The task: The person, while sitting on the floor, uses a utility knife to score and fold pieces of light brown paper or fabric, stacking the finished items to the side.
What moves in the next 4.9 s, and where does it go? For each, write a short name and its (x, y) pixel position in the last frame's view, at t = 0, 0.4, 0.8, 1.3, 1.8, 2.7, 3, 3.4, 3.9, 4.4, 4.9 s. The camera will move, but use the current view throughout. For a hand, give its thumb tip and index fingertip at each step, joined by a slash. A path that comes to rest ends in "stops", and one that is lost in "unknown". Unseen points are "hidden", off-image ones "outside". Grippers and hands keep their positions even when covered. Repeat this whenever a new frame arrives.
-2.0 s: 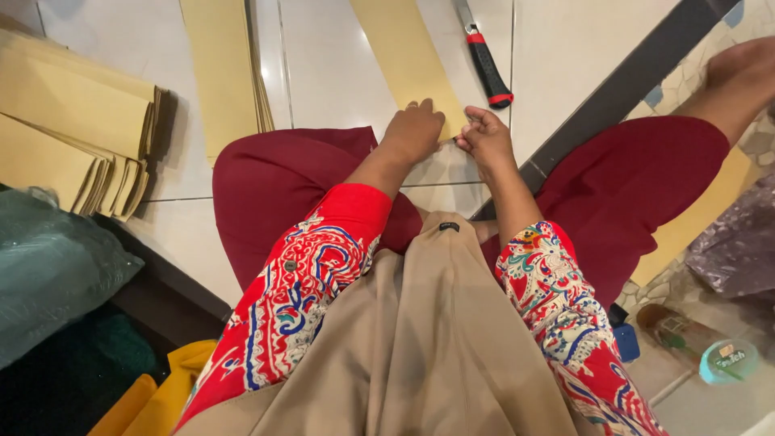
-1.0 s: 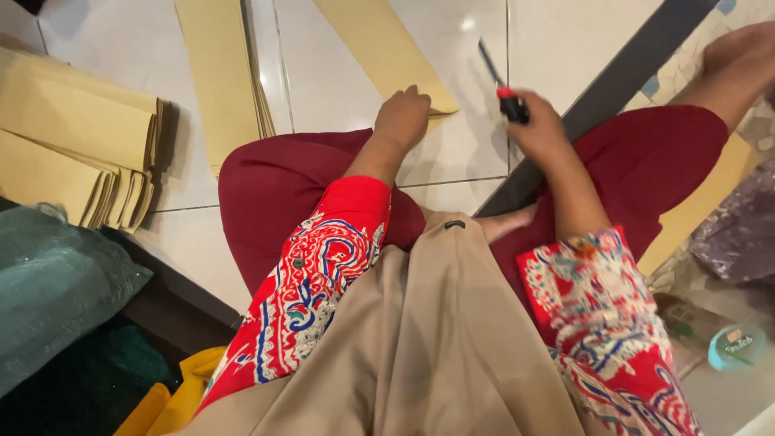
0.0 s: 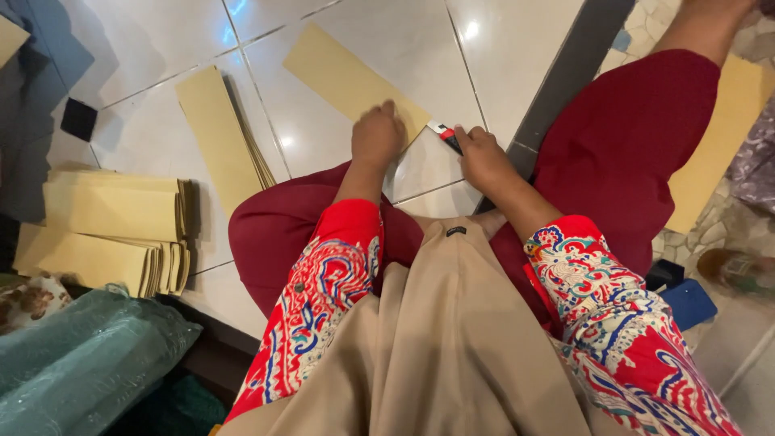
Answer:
red and black utility knife: (449, 137) (450, 142) (453, 138) (449, 129) (439, 117) (459, 114) (452, 105) (454, 110) (443, 104) (423, 85) (415, 71)
folded light brown paper: (356, 87) (353, 86) (351, 87) (349, 87) (353, 88) (388, 99) (388, 98) (387, 103) (380, 109) stops
left hand: (400, 121)/(391, 106) (403, 100)/(379, 74) (399, 100)/(374, 75) (397, 100)/(372, 76) (402, 101)/(377, 76) (410, 137)/(384, 84) (410, 136)/(384, 83) (400, 119)/(374, 76) (381, 132)/(359, 80) (376, 134)/(354, 82) (383, 142)/(359, 83)
right hand: (461, 158)/(459, 129) (467, 157)/(457, 129) (477, 154)/(457, 122) (473, 140)/(450, 111) (461, 122)/(437, 98) (474, 121)/(458, 94) (467, 112)/(451, 85) (465, 116)/(450, 95) (451, 108)/(435, 85) (428, 90)/(412, 68) (417, 79)/(398, 51)

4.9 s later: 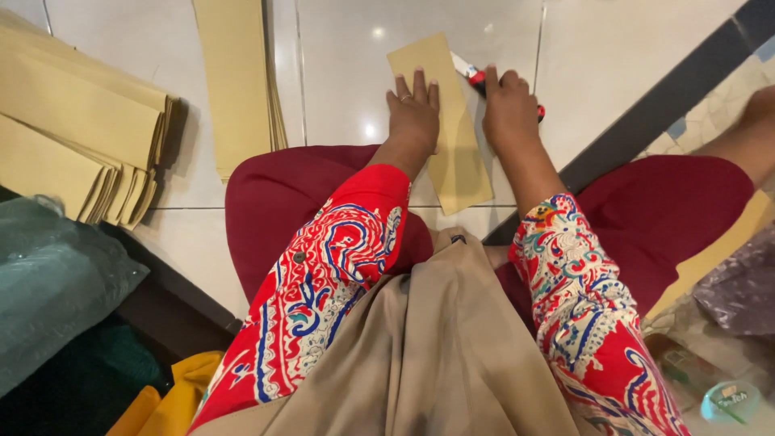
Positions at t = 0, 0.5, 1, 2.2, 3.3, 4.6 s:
red and black utility knife: (484, 82) (501, 62) (520, 73) stops
folded light brown paper: (441, 124) (444, 124) (461, 121) (470, 123) (203, 29) (240, 59)
left hand: (435, 155)/(434, 80) (438, 156)/(437, 82) (455, 151)/(455, 79) (466, 145)/(468, 79) (183, 86)/(176, 32) (265, 24)/outside
right hand: (499, 104)/(493, 65) (517, 95)/(520, 47) (523, 172)/(526, 156) (511, 181)/(504, 165) (551, 247)/(553, 222) (510, 211)/(507, 192)

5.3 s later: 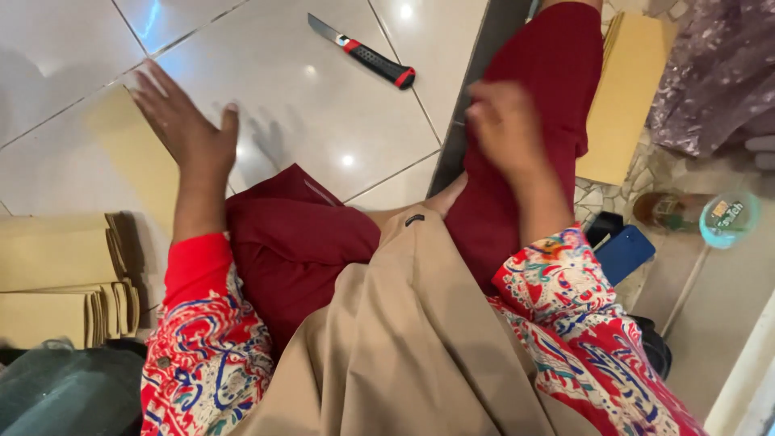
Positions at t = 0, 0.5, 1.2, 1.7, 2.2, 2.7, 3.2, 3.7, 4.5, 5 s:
folded light brown paper: (624, 99) (624, 99) (642, 86) (645, 89) (645, 105) (693, 35) (295, 125) (320, 127) (334, 116) (339, 119)
left hand: (230, 102)/(144, 69) (327, 144)/(266, 93) (330, 131)/(282, 81) (329, 140)/(281, 92) (330, 154)/(285, 106) (348, 143)/(299, 96) (255, 134)/(299, 94) (332, 124)/(299, 91) (315, 121)/(302, 92) (312, 119)/(314, 90)
right hand: (477, 108)/(473, 90) (605, 141)/(659, 139) (650, 147)/(649, 140) (618, 142)/(656, 136) (642, 159)/(659, 147) (704, 99)/(728, 77) (350, 167)/(342, 152) (339, 181)/(337, 142) (360, 158)/(346, 134) (335, 177)/(343, 144)

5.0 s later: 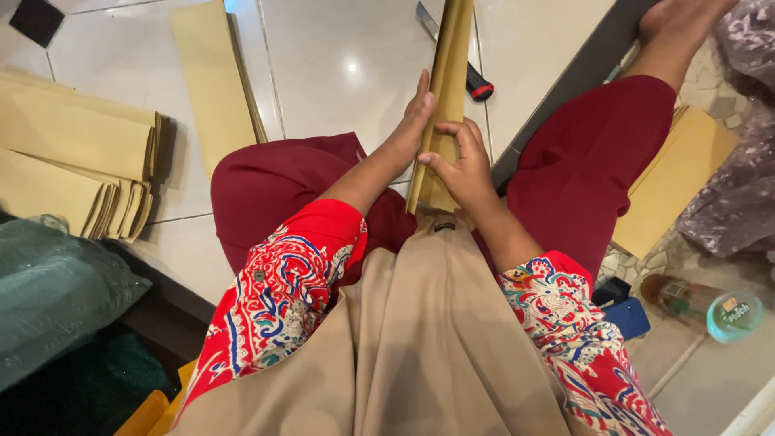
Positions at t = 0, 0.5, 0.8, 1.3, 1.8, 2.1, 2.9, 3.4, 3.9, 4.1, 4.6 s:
red and black utility knife: (458, 58) (458, 58) (458, 58) (458, 58) (458, 58) (458, 58) (478, 129) (446, 183) (440, 174) (437, 176) (440, 164)
folded light brown paper: (444, 103) (450, 92) (438, 90) (393, 87) (378, 74) (374, 81) (379, 85) (377, 80) (357, 81) (354, 82) (362, 82)
left hand: (428, 92)/(425, 71) (410, 84)/(415, 80) (396, 84)/(403, 72) (369, 96)/(342, 74) (415, 159)/(410, 121) (402, 160)/(400, 142) (393, 140)/(397, 137) (396, 139)/(400, 134) (400, 139)/(401, 136) (407, 146)/(399, 135) (399, 149)/(400, 140)
right hand: (420, 154)/(438, 127) (461, 130)/(463, 130) (454, 127)/(454, 131) (433, 149)/(441, 116) (420, 124)/(424, 103) (433, 113)/(429, 100) (489, 158)/(492, 123) (454, 198)/(459, 170) (445, 193)/(454, 167) (442, 196)/(450, 170) (445, 181)/(450, 154)

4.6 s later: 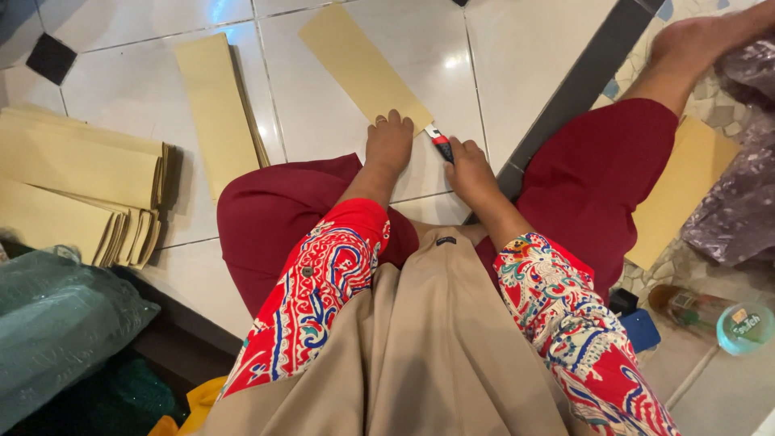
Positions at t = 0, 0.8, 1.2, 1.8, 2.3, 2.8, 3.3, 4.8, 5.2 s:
red and black utility knife: (442, 144) (449, 133) (447, 123) (445, 110) (441, 89) (460, 109) (431, 73) (408, 46) (383, 20)
folded light brown paper: (364, 73) (369, 87) (367, 86) (365, 89) (373, 89) (391, 97) (390, 103) (393, 108) (389, 112)
left hand: (402, 136)/(403, 128) (410, 110)/(392, 82) (408, 111)/(391, 84) (405, 111)/(388, 84) (410, 115)/(395, 88) (396, 142)/(383, 84) (395, 150)/(383, 91) (377, 130)/(367, 73) (373, 133)/(363, 77)
right hand: (447, 164)/(452, 138) (452, 176)/(449, 146) (464, 180)/(452, 149) (470, 172)/(453, 139) (458, 137)/(443, 117) (476, 154)/(460, 131) (459, 122)/(441, 95) (438, 95)/(424, 74) (422, 70)/(406, 48)

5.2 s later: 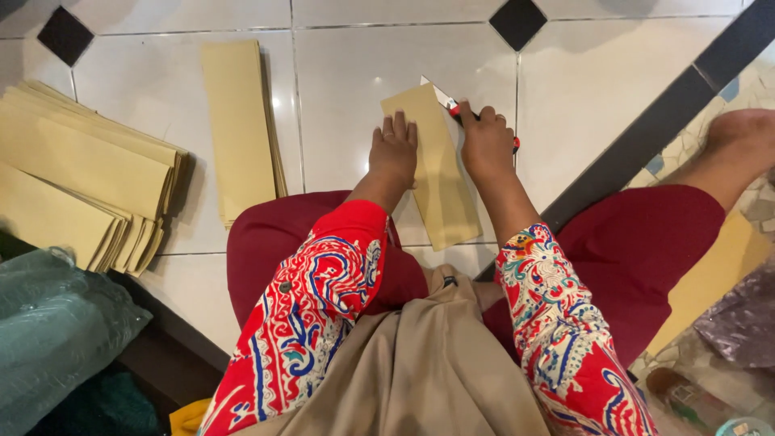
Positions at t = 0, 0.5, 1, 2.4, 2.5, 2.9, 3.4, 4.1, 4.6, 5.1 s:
red and black utility knife: (463, 114) (535, 149) (568, 203) (568, 203) (568, 203) (568, 203) (568, 203) (568, 203) hidden hidden
folded light brown paper: (432, 167) (441, 157) (443, 163) (475, 168) (482, 166) (487, 170) (512, 164) (488, 163) (511, 146) (528, 139)
left hand: (412, 186)/(411, 125) (423, 180)/(423, 113) (440, 230)/(443, 201) (503, 189)/(467, 140) (506, 192)/(470, 143) (508, 188)/(477, 144) (498, 164)/(496, 140) (510, 192)/(480, 149) (467, 175)/(476, 166) (451, 152)/(455, 142)
right hand: (478, 132)/(464, 104) (532, 162)/(542, 128) (481, 210)/(491, 188) (485, 229)/(484, 218) (481, 230)/(483, 213) (479, 227)/(491, 205) (519, 201)/(551, 171) (492, 216)/(509, 196) (534, 200)/(546, 199) (562, 197)/(564, 195)

